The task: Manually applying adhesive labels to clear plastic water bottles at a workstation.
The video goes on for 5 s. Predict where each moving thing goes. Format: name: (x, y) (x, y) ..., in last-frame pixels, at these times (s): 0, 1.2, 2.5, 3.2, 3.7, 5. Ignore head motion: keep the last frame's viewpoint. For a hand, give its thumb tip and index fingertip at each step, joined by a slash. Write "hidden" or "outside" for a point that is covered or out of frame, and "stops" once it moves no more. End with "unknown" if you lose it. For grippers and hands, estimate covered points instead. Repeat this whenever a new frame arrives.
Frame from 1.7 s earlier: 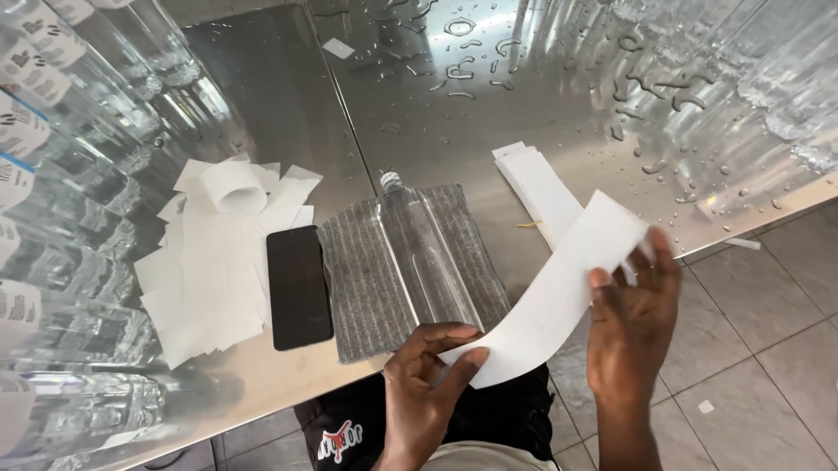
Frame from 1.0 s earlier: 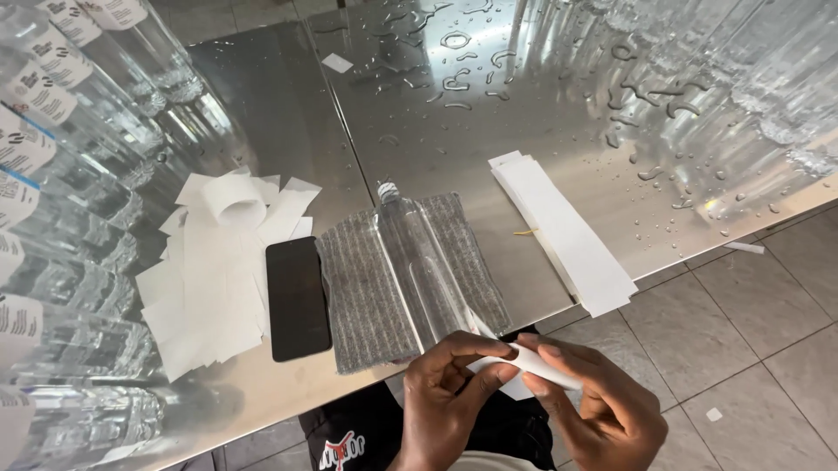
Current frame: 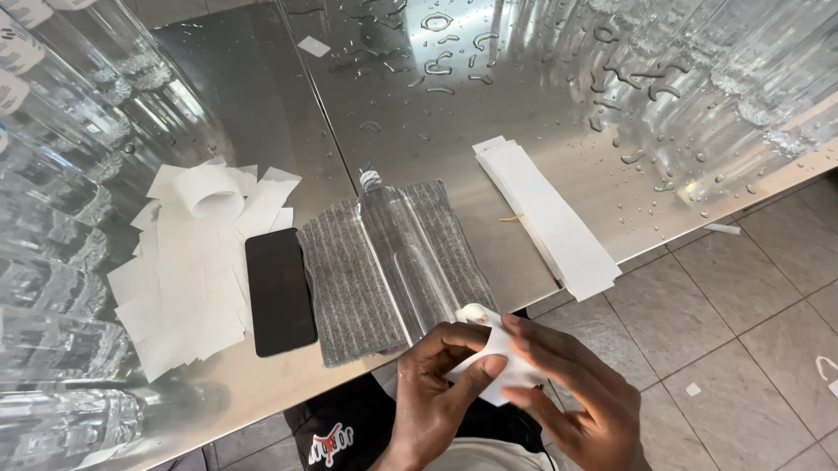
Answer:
printed adhesive bottle label: (500, 360) (511, 338) (501, 357) (525, 351) (562, 316) (566, 301)
left hand: (500, 362)/(488, 351) (449, 333)/(470, 310) (489, 351)/(499, 329) (332, 299)/(345, 288) (197, 294)/(188, 274) (435, 298)/(449, 299)
right hand: (503, 389)/(519, 344) (550, 343)/(547, 338) (511, 357)/(509, 347) (548, 339)/(537, 318) (631, 293)/(610, 246) (631, 323)/(612, 278)

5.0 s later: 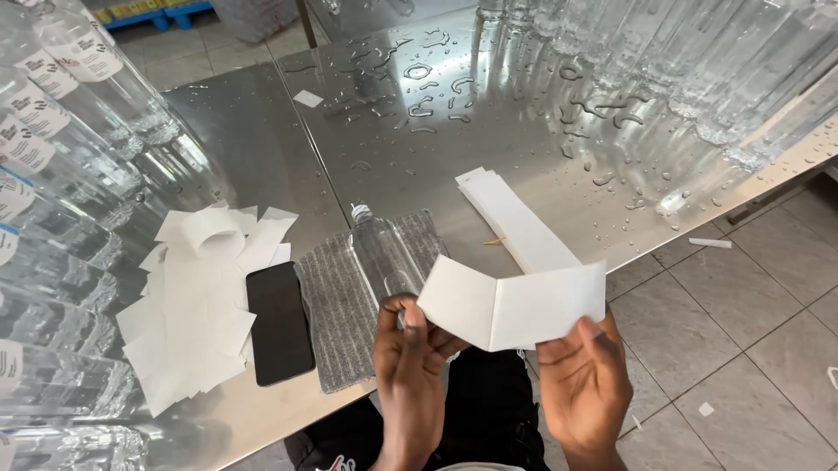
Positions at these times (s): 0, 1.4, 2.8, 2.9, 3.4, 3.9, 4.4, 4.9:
printed adhesive bottle label: (530, 307) (506, 306) (569, 264) (560, 267) (424, 293) (379, 295) (454, 350) (411, 290)
white backing paper strip: (458, 298) (407, 303) (172, 324) (172, 324) hidden hidden hidden hidden
left hand: (412, 311)/(425, 313) (373, 299)/(418, 279) (222, 329)/(189, 304) (319, 357)/(308, 313) (356, 345)/(337, 294) (352, 315)/(325, 278) (350, 315)/(367, 262) (371, 317)/(364, 305)
right hand: (590, 325)/(573, 286) (567, 292)/(557, 266) (561, 281)/(599, 258) (508, 301)/(532, 284) (404, 391)/(397, 373) (508, 295)/(482, 277) (475, 314)/(466, 292) (449, 277)/(443, 270)

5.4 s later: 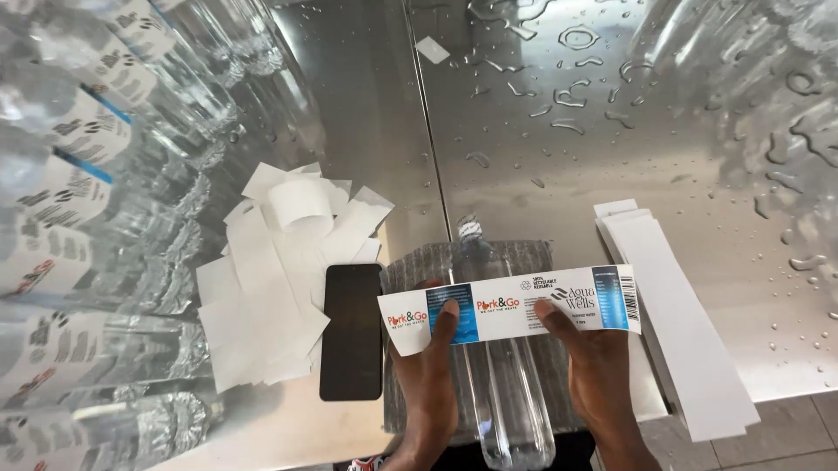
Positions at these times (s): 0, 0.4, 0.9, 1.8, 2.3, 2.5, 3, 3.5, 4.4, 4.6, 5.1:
clear plastic water bottle: (498, 360) (498, 360) (498, 360) (516, 364) (545, 384) (548, 403) (537, 416) (547, 430) (548, 408) (553, 364) outside
printed adhesive bottle label: (511, 307) (504, 297) (507, 293) (523, 319) (551, 407) (552, 427) (540, 449) (540, 466) (504, 412) (500, 395) (528, 464)
left hand: (453, 307)/(435, 285) (446, 288)/(437, 269) (449, 285)/(441, 271) (470, 311)/(450, 281) (511, 414)/(476, 345) (512, 441)/(490, 390) (564, 466)/(452, 348) outside/(461, 337) (489, 460)/(426, 404) outside outside/(509, 464)
right hand: (541, 312)/(562, 280) (534, 297)/(557, 274) (537, 293)/(559, 271) (543, 316)/(552, 293) (589, 376)/(587, 322) (589, 401)/(590, 345) outside/(597, 431) outside/(607, 378) outside/(518, 355) (531, 406)/(518, 349) outside/(512, 445)

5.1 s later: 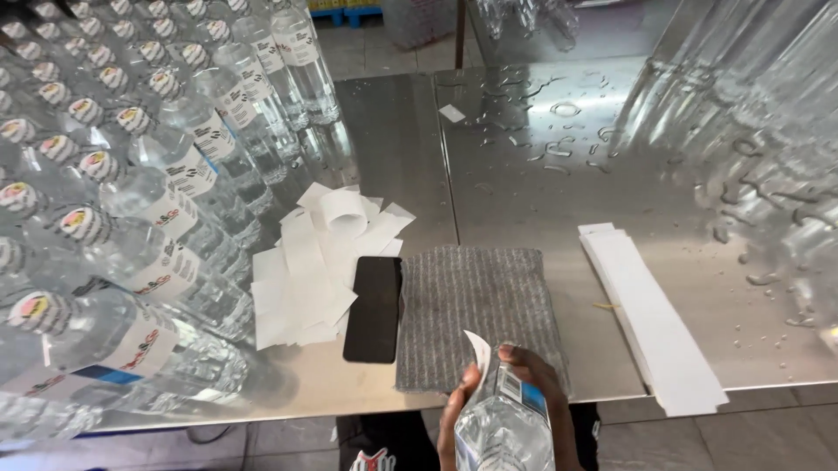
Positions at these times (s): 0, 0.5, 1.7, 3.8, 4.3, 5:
clear plastic water bottle: (504, 425) (477, 438) (523, 250) hidden hidden hidden
printed adhesive bottle label: (521, 390) (505, 434) (519, 254) hidden hidden hidden
clear plastic water bottle: hidden hidden hidden outside (809, 120) (526, 316)
left hand: (487, 398)/(504, 370) outside/(482, 430) (368, 378)/(346, 330) unknown
right hand: (483, 420)/(509, 387) (500, 436)/(495, 398) (483, 310)/(490, 277) outside (757, 110)/outside (484, 310)/(517, 242)

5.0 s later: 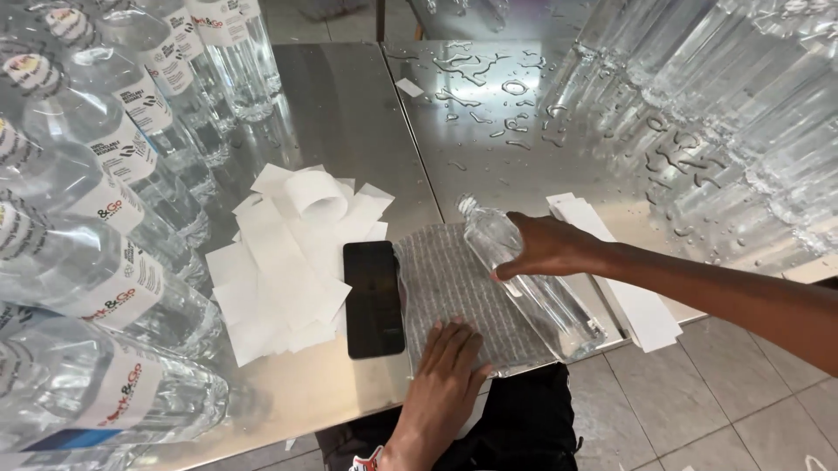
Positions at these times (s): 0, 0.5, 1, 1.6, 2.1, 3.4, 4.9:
clear plastic water bottle: (530, 281) (514, 289) (508, 278) stops
printed adhesive bottle label: hidden hidden (626, 265) (665, 263) (531, 325) (550, 410) (593, 324)
left hand: (493, 369)/(482, 338) (465, 340)/(468, 308) (447, 352)/(464, 389) (547, 371)/(565, 378) (543, 337)/(544, 348) (475, 322)/(483, 354) (357, 309)/(330, 289)
right hand: (495, 279)/(508, 213) (490, 267)/(514, 216) (616, 320)/(625, 287) (674, 318)/(669, 307) (605, 410)/(619, 372) (584, 423)/(549, 377) (670, 345)/(653, 327)

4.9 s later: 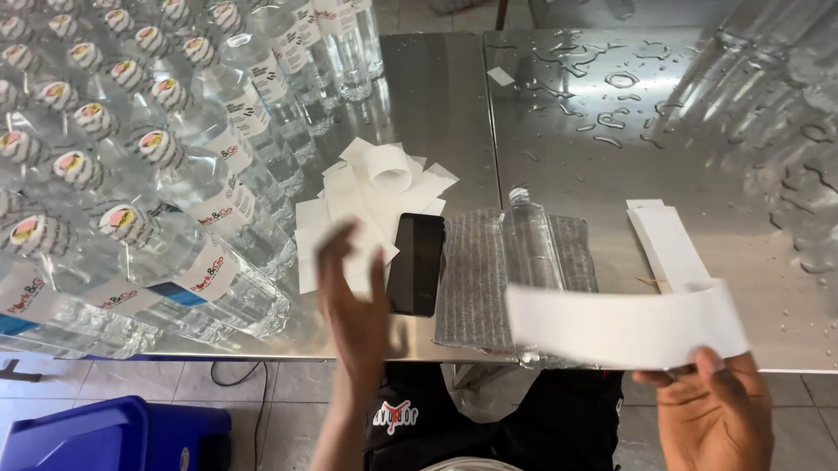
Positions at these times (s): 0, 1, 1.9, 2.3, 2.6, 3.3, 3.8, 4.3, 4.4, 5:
printed adhesive bottle label: (626, 327) (671, 375) (635, 347) (625, 331) (626, 344) (625, 321) (706, 323) (765, 316) (798, 296) (557, 290)
white backing paper strip: hidden hidden (581, 306) (531, 276) (573, 279) (549, 289) (438, 256) (361, 236) stops
left hand: (384, 255)/(365, 234) (635, 414)/(641, 386) (588, 373)/(590, 313) (525, 309)/(538, 333) (564, 327)/(561, 328) (548, 318)/(565, 329) (432, 270)/(417, 237) (364, 257)/(341, 226) (440, 291)/(432, 255) (529, 311)/(522, 269)
right hand: (708, 365)/(699, 345) (635, 415)/(638, 365) (679, 396)/(648, 330) (738, 381)/(634, 306) (631, 388)/(617, 329) (657, 344)/(648, 311) (740, 343)/(731, 302) (723, 332)/(789, 303) (701, 328)/(755, 309) (562, 384)/(547, 376)

